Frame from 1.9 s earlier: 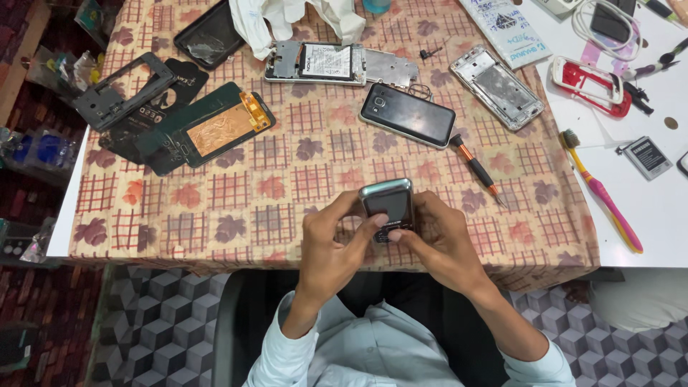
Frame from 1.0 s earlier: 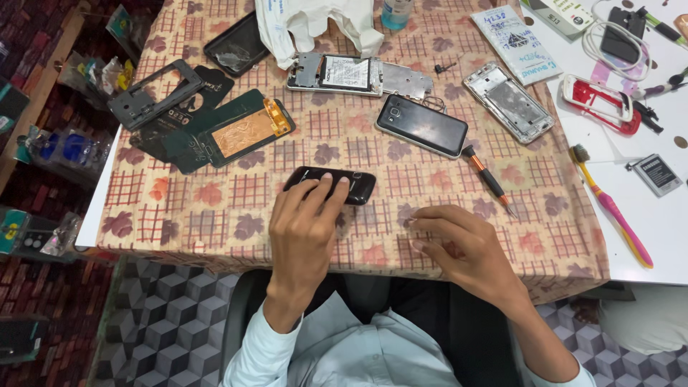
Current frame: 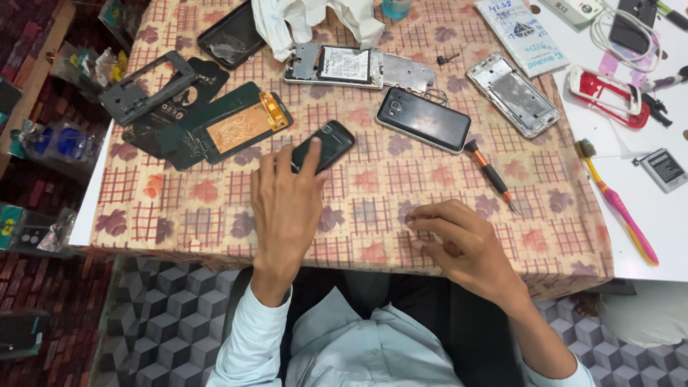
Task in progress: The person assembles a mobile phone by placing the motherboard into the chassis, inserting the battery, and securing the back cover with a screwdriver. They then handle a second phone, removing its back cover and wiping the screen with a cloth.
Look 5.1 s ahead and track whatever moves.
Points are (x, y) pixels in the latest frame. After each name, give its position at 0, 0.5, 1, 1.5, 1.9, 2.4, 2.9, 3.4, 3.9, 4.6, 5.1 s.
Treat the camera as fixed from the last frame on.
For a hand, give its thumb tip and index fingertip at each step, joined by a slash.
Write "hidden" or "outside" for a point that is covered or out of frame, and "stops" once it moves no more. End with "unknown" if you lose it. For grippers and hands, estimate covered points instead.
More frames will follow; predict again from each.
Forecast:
small black feature phone: (319, 151) (312, 149) (312, 142) (311, 137) stops
left hand: (322, 176)/(311, 140) (316, 187)/(302, 153) (331, 186)/(311, 154) (349, 215)/(345, 204) (345, 218)/(341, 207) (346, 219)/(340, 207) (413, 342)/(414, 338) (391, 307)/(392, 298) (398, 291)/(398, 262) (422, 368)/(449, 349) (382, 211)/(401, 191)
right hand: (422, 244)/(413, 225) (425, 248)/(418, 226) (426, 249)/(420, 228) (428, 237)/(420, 220) (430, 162)/(434, 119) (427, 146)/(437, 103) (431, 144)/(440, 106) (434, 145)/(441, 106) (435, 148)/(443, 110) (432, 151)/(452, 106) (435, 153)/(453, 108)

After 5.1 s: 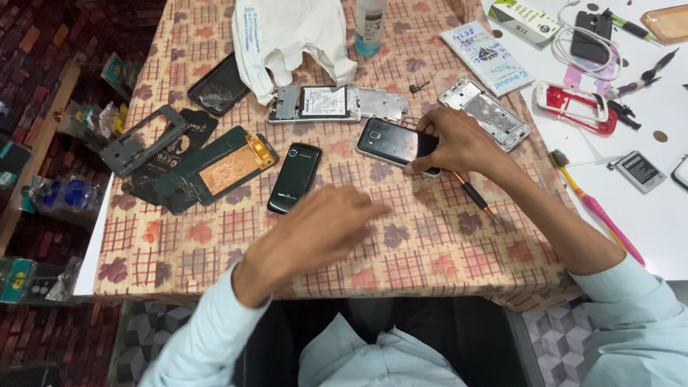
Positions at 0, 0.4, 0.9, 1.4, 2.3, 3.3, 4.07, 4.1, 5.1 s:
black smartphone with silver rim: (400, 146) (400, 144) (399, 152) (401, 156) (395, 159) (397, 161) stops
left hand: (365, 234)/(381, 213) (381, 166)/(394, 115) (384, 179)/(381, 133) (372, 176)/(375, 142) (363, 175)/(386, 138) (362, 166)/(374, 145) (362, 169)/(372, 151) (362, 169)/(372, 150) (369, 181)/(371, 159)
right hand: (412, 175)/(425, 132) (412, 171)/(423, 133) (425, 179)/(425, 139) (430, 172)/(419, 143) (416, 198)/(418, 157) (421, 187)/(415, 158) (438, 175)/(419, 160) (438, 174)/(420, 160) (423, 194)/(424, 168)

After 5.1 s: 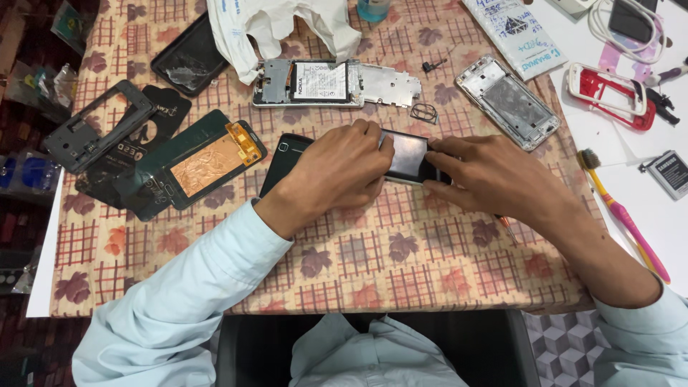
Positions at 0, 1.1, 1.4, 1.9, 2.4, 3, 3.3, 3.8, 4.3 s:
black smartphone with silver rim: (402, 156) (400, 159) (400, 158) (399, 160) (398, 160) (398, 156) (397, 158) (402, 160) (414, 165)
left hand: (369, 173)/(372, 146) (388, 183)/(389, 133) (386, 185)/(386, 143) (386, 186)/(387, 142) (387, 185)/(390, 140) (383, 183)/(384, 135) (384, 185)/(383, 134) (394, 191)/(384, 126) (388, 184)/(409, 130)
right hand: (432, 188)/(434, 156) (429, 190)/(432, 158) (429, 188)/(431, 157) (432, 189)/(433, 165) (439, 193)/(428, 149) (445, 192)/(413, 156) (443, 196)/(413, 160) (419, 199)/(417, 136) (416, 186)/(427, 142)

